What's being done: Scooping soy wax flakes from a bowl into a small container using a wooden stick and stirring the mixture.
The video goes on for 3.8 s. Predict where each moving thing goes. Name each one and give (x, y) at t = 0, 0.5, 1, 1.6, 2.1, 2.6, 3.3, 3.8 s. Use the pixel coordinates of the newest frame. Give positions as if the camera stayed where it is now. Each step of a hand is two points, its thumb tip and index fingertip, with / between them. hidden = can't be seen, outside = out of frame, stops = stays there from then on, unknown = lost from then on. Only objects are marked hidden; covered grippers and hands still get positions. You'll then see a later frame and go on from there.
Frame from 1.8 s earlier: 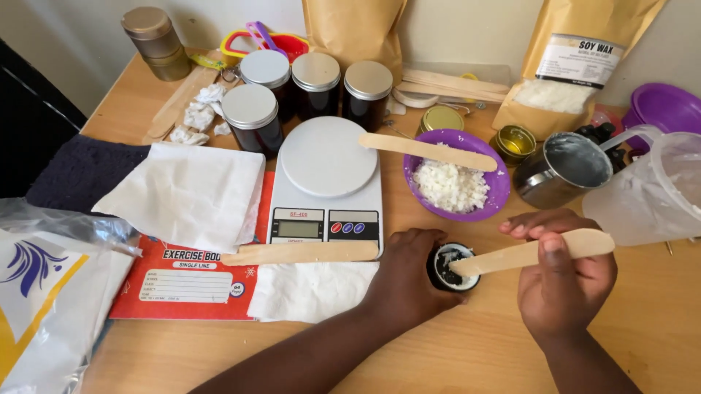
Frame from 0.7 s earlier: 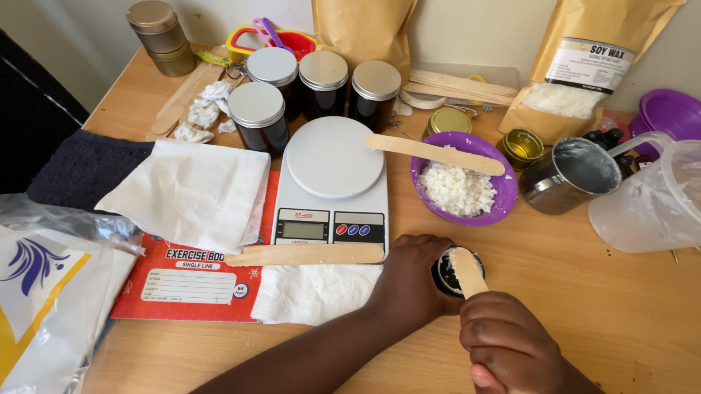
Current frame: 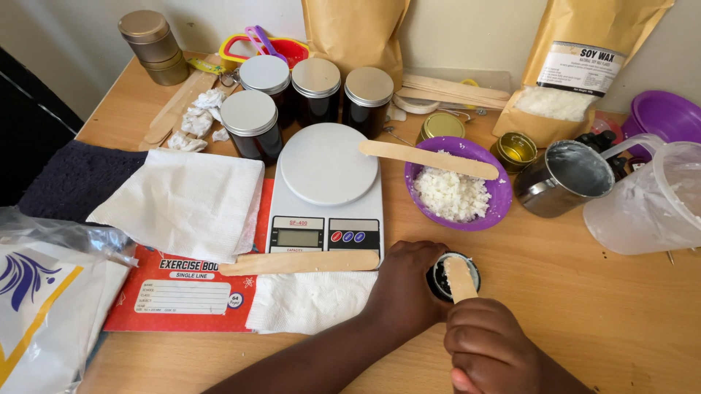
wooden stick: (471, 309) (487, 326) (503, 316) (525, 295) (504, 318) stops
left hand: (455, 308)/(447, 250) (457, 314)/(452, 256) (454, 315)/(452, 264) stops
right hand: (457, 375)/(472, 366) (471, 348)/(481, 348) (481, 299)/(480, 307) (535, 308)/(532, 315) (569, 362)/(557, 393) (566, 372)/(555, 390) (584, 361)/(564, 387) (575, 358)/(565, 390)

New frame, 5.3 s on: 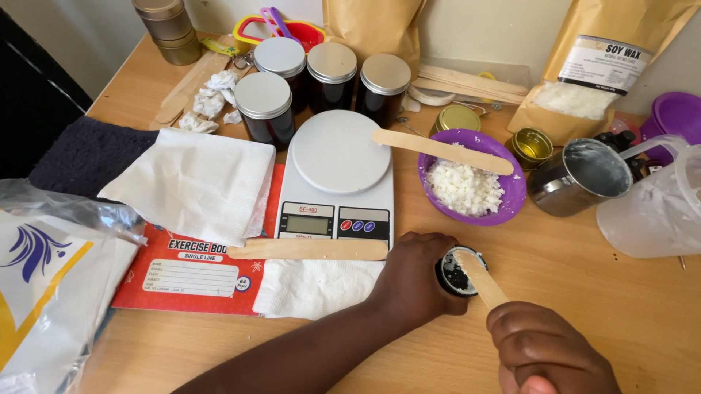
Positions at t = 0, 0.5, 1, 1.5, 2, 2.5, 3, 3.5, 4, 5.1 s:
wooden stick: (505, 315) (509, 316) (507, 314) (510, 314) (516, 315) (515, 315) (502, 316) (508, 314) (506, 312) (532, 317)
left hand: (464, 306)/(458, 265) (463, 309)/(460, 264) (463, 311)/(459, 252) (463, 310)/(462, 262) (464, 310)/(460, 257) (465, 310)/(461, 254) (462, 310)/(459, 264) (462, 312)/(459, 255) (462, 310)/(457, 260) (482, 318)/(451, 250)
right hand: (536, 383)/outside (554, 389)/outside (550, 384)/outside (550, 361)/(546, 379) (562, 371)/(557, 393) (560, 375)/outside (521, 390)/outside (522, 378)/(539, 388) (522, 373)/(527, 383) (576, 358)/(577, 393)

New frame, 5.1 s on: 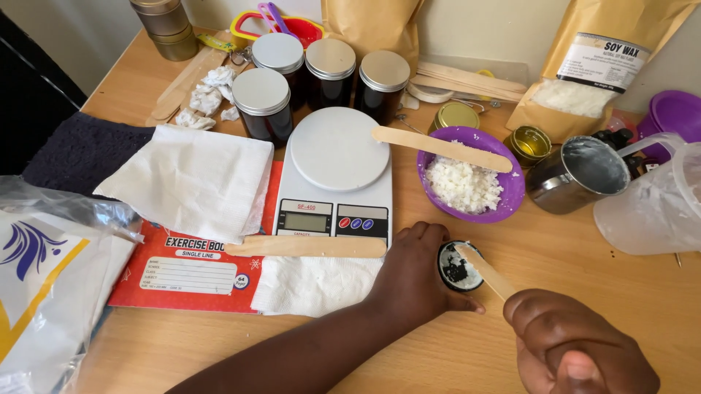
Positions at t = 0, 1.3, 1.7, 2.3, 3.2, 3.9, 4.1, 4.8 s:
wooden stick: (530, 314) (512, 310) (513, 309) (507, 308) (509, 310) (496, 310) (486, 312) (495, 311)
left hand: (480, 316)/(449, 248) (469, 296)/(457, 230) (468, 298)/(464, 247) (467, 300)/(461, 249) (468, 292)/(450, 225) (460, 298)/(458, 239) (460, 302)/(461, 249) (461, 300)/(460, 246)
right hand: (574, 355)/(575, 390) (550, 373)/(564, 384) (535, 370)/(549, 387) (518, 368)/(521, 378) (528, 363)/(545, 377) (501, 378)/(524, 385) outside/(508, 389) (498, 381)/(522, 393)

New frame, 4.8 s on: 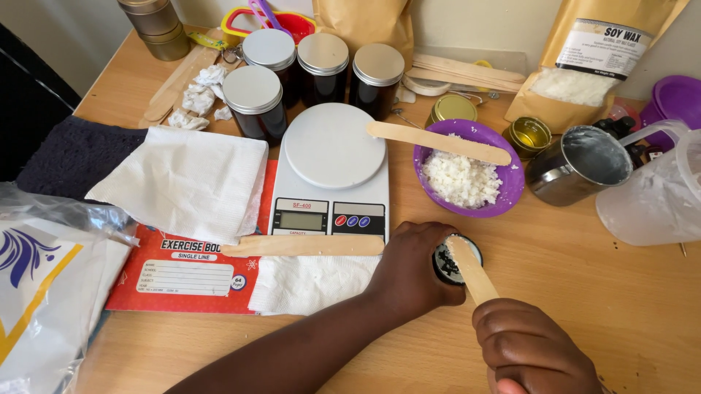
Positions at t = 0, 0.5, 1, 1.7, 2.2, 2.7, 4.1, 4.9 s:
wooden stick: (493, 308) (491, 308) (510, 307) (506, 310) (499, 308) (479, 308) (524, 313) (537, 293)
left hand: (461, 296)/(459, 241) (460, 296)/(460, 245) (467, 302)/(464, 248) (473, 299)/(458, 223) (461, 293)/(460, 235) (468, 300)/(461, 254) (465, 293)/(461, 241) (465, 306)/(466, 256)
right hand: (496, 380)/(521, 391) (492, 375)/(520, 380) (500, 316)/(500, 330) (526, 362)/(544, 376) (515, 367)/(526, 382) (463, 392)/(491, 383) (541, 356)/(566, 376) (555, 286)/(551, 311)

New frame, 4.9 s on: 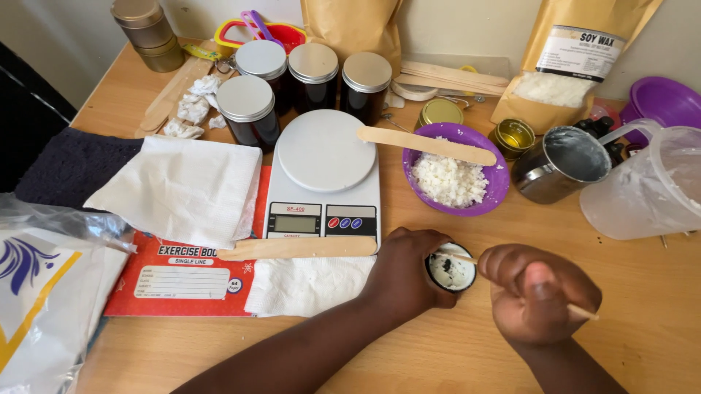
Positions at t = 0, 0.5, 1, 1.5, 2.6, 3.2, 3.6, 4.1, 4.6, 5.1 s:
wooden stick: (517, 285) (502, 308) (464, 302) (482, 309) (532, 308) (519, 264) (528, 296) (446, 188) (488, 203) (522, 235)
left hand: (455, 302)/(454, 254) (454, 297)/(449, 240) (452, 298)/(447, 255) (455, 300)/(445, 240) (457, 296)/(451, 246) (455, 292)/(451, 247) (459, 290)/(450, 242) (460, 281)/(446, 250) (456, 298)/(446, 243) (458, 295)/(456, 247)
right hand: (532, 276)/(531, 301) (507, 341)/(525, 367) (453, 372)/(483, 370) (474, 318)/(480, 325) (553, 323)/(564, 340) (540, 258)/(527, 282) (546, 309)/(547, 318) (417, 167)/(433, 218) (485, 134)/(495, 167) (560, 181)/(545, 215)

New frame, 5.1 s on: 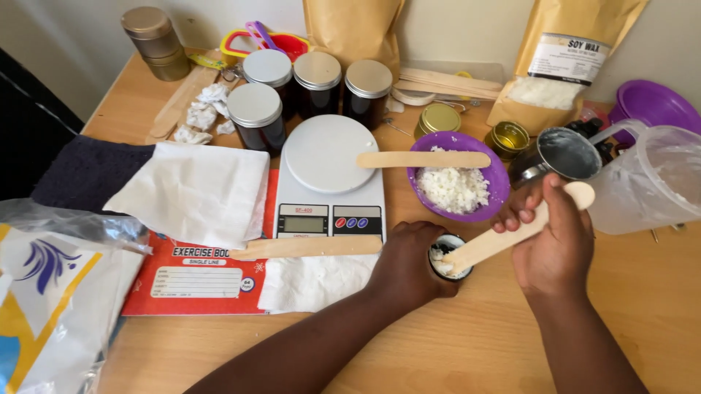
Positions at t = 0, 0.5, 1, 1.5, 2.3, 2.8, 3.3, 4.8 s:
small black jar: (450, 258) (475, 182) (478, 144) (488, 158) hidden hidden hidden (470, 137)
wooden stick: (517, 229) (597, 201) (562, 208) (551, 227) (533, 234) (597, 217) (587, 212) (582, 208)
left hand: (458, 289)/(456, 243) (462, 209)/(483, 153) (445, 146)/(490, 119) (460, 158)/(508, 139) (444, 153)/(490, 128) (477, 152)/(518, 145) (472, 143)/(515, 135) (437, 138)/(483, 107)
right hand: (551, 178)/(538, 210) (672, 186)/(604, 179) (582, 217)/(587, 207) (554, 243)/(588, 224) (527, 254)/(555, 237) (634, 216)/(605, 211) (622, 215)/(592, 209) (655, 222)/(604, 204)

